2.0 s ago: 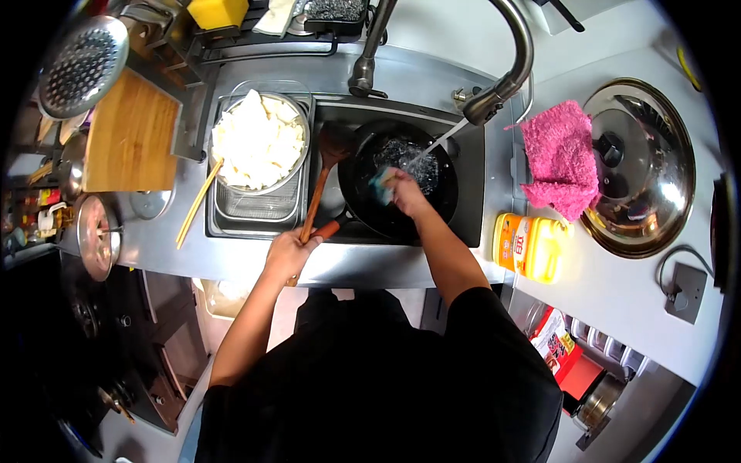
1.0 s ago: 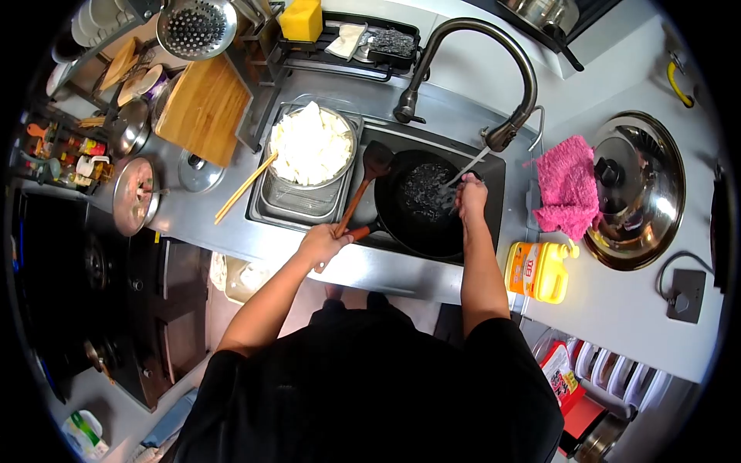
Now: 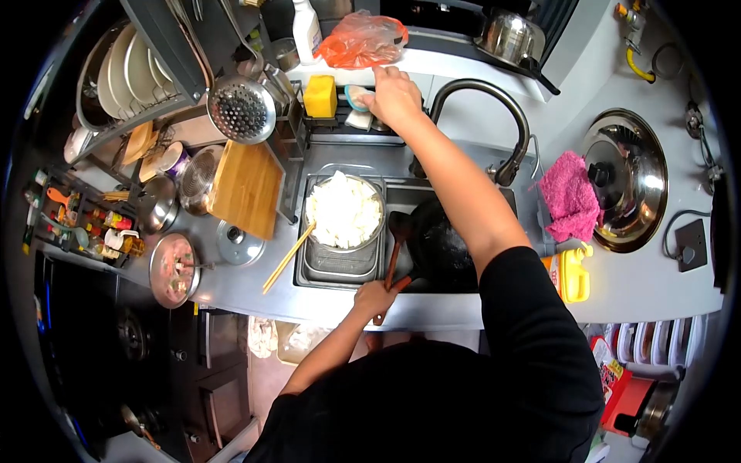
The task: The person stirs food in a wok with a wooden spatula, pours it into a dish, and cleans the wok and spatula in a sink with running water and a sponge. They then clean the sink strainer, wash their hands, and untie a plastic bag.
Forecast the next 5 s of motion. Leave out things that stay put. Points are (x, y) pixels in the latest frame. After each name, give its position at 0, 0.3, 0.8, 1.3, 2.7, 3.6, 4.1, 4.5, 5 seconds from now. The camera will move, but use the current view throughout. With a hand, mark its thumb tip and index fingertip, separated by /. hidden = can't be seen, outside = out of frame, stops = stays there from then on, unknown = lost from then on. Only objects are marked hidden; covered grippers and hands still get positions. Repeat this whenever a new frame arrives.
black wok with orange handle: (446, 243) (458, 246) (459, 245) (467, 244) (475, 254) (449, 237) (472, 249) stops
wooden spatula: (395, 255) (414, 242) (477, 253) (498, 253) (527, 258) (518, 259) (527, 258) stops
left hand: (401, 289)/(387, 302) (403, 287)/(390, 282) (414, 295)/(394, 279) (421, 303)/(414, 302) (390, 320)/(387, 314) (365, 299)/(359, 288) (401, 260)/(389, 255) (436, 215)/(421, 205) (426, 206)/(417, 187)
right hand: (364, 92)/(376, 74) (417, 251)/(427, 262) (471, 261)/(468, 269) (511, 283)/(511, 271) (532, 314)/(539, 293) (523, 309)/(529, 291) (530, 304)/(536, 285) stops

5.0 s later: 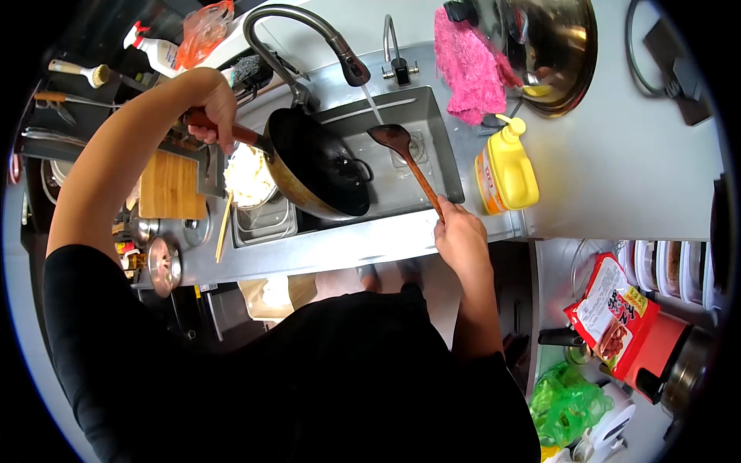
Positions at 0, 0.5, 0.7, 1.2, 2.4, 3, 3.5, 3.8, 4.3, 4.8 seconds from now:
black wok with orange handle: (317, 164) (358, 165) (376, 155) (369, 151) (361, 178) (372, 225) (294, 296) (212, 349) (153, 364) (137, 346)
wooden spatula: (413, 166) (412, 162) (420, 152) (382, 173) (376, 94) (382, 140) (385, 239) (286, 283) (159, 351) (139, 333)
left hand: (223, 154)/(211, 143) (265, 255)/(266, 239) (285, 248)/(285, 237) (284, 239)/(283, 231) (288, 290)/(280, 293) (288, 353)/(290, 346) (267, 410)/(266, 399) (239, 445)/(238, 439) (200, 430)/(198, 429) (170, 391)/(169, 393)
right hand: (444, 222)/(443, 199) (437, 218)/(431, 195) (441, 178)/(432, 164) (380, 184)/(381, 183) (280, 119)/(288, 112) (330, 221)/(327, 203) (398, 359)/(377, 334) (277, 398)/(255, 389) (158, 380)/(136, 362) (181, 349)/(177, 341)

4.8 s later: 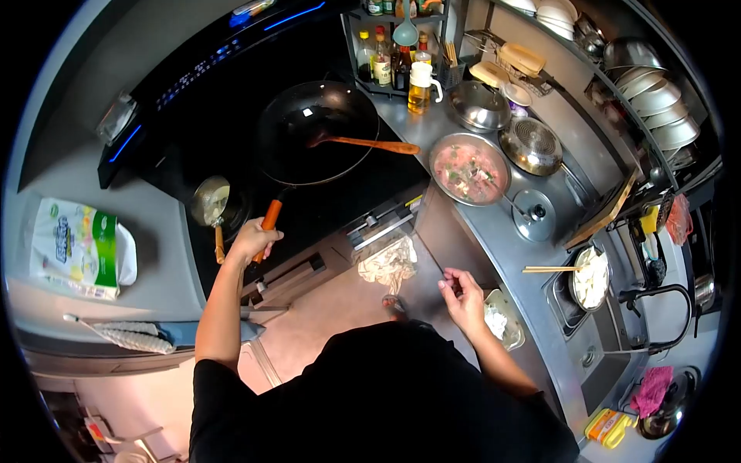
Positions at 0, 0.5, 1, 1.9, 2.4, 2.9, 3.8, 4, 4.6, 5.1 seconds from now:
black wok with orange handle: (318, 133) (321, 134) (339, 132) stops
wooden spatula: (359, 142) (366, 140) (371, 165) stops
metal sink strainer basket: (588, 359) (588, 359) (588, 359) (588, 359) (581, 355) (590, 356) (606, 364) (608, 363) (606, 359) (606, 357)
left hand: (281, 236)/(274, 233) (276, 211)/(265, 211) (256, 186)/(252, 180) (618, 341)/(610, 345) (618, 323)/(613, 324) (637, 315)/(633, 311) (592, 371)/(600, 353) (601, 372)/(615, 355) (602, 368)/(613, 352) (601, 367)/(612, 349)
right hand: (442, 284)/(448, 271) (458, 329)/(461, 325) (572, 419)/(568, 414) (601, 360)/(597, 362) (587, 350)/(588, 351) (591, 356)/(591, 354) (608, 367)/(606, 367) stops

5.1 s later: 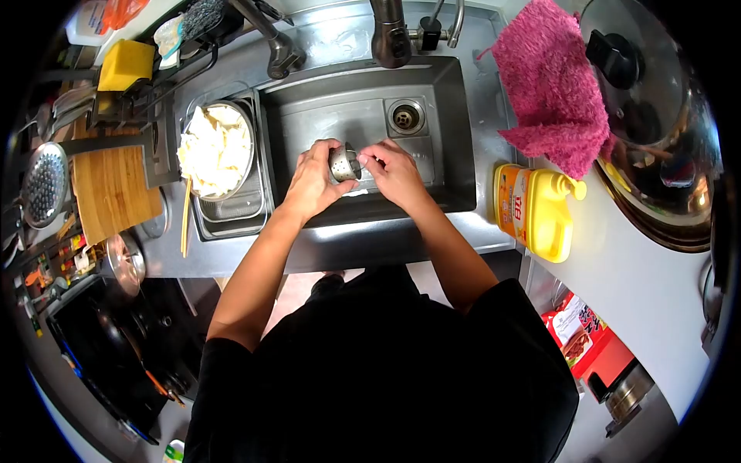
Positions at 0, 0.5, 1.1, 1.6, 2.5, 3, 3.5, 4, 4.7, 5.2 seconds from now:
metal sink strainer basket: (344, 163) (333, 170) (230, 303) (251, 273) (239, 288) (241, 280) (233, 302) (376, 154) (406, 116) (407, 117)
left hand: (352, 185)/(337, 144) (343, 188)/(312, 161) (240, 307)/(215, 309) (255, 281)/(244, 270) (245, 300)/(227, 286) (250, 289)/(233, 276) (242, 317)/(208, 309) (335, 237)/(318, 209) (289, 234)/(290, 227) (318, 115)/(332, 110)
right hand: (364, 158)/(365, 156) (391, 159)/(390, 150) (363, 222)/(367, 209) (374, 287)/(381, 272) (335, 288)/(337, 272) (332, 293)/(334, 277) (263, 316)/(252, 306) (383, 159)/(387, 160) (398, 121)/(403, 116) (352, 87)/(339, 83)

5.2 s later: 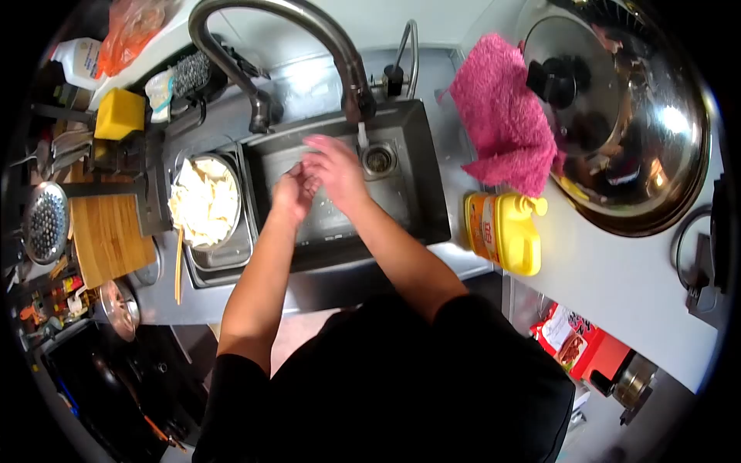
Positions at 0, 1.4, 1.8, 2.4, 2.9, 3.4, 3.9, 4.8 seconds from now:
left hand: (298, 166)/(310, 161) (342, 216)/(337, 208) (329, 221)/(330, 216) (238, 327)/(238, 329) (220, 310)/(230, 304) (357, 128)/(361, 133) (293, 168)/(287, 171) (372, 217)/(375, 212)
right hand: (328, 140)/(316, 137) (367, 181)/(368, 175) (344, 205)/(340, 202) (381, 133)/(376, 137) (362, 125)/(357, 129) (358, 134)/(354, 134) (383, 157)/(390, 152) (376, 184)/(369, 171)

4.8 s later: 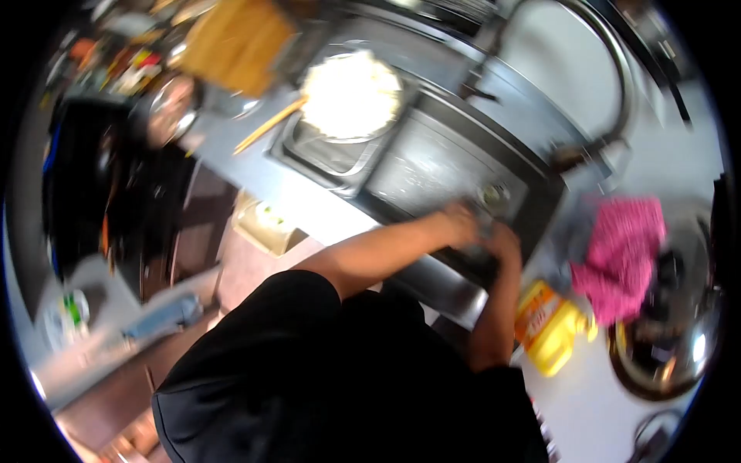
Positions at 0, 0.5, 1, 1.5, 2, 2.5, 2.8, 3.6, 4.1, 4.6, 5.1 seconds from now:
clear plastic bag of scraps: (271, 216) (271, 216) (266, 217) (265, 216) (248, 226) (228, 244) (228, 244) (234, 235) (238, 236) (226, 231) (204, 233)
left hand: (471, 237)/(474, 235) (288, 241)/(288, 236) (243, 217)/(241, 212) (240, 214)/(241, 214) (220, 216)/(222, 216) (228, 230)/(227, 228) (226, 226)/(228, 223) (210, 227)/(212, 222) (224, 224)/(225, 209) (222, 212)/(229, 215) (194, 214)/(200, 218)
right hand: (492, 216)/(494, 201) (473, 223)/(491, 212) (277, 228)/(288, 227) (286, 228)/(289, 226) (273, 241)/(276, 241) (210, 233)/(211, 224) (207, 229)/(208, 218) (231, 217)/(234, 212) (221, 212)/(227, 218) (215, 223)/(216, 223) (196, 234)/(197, 235)

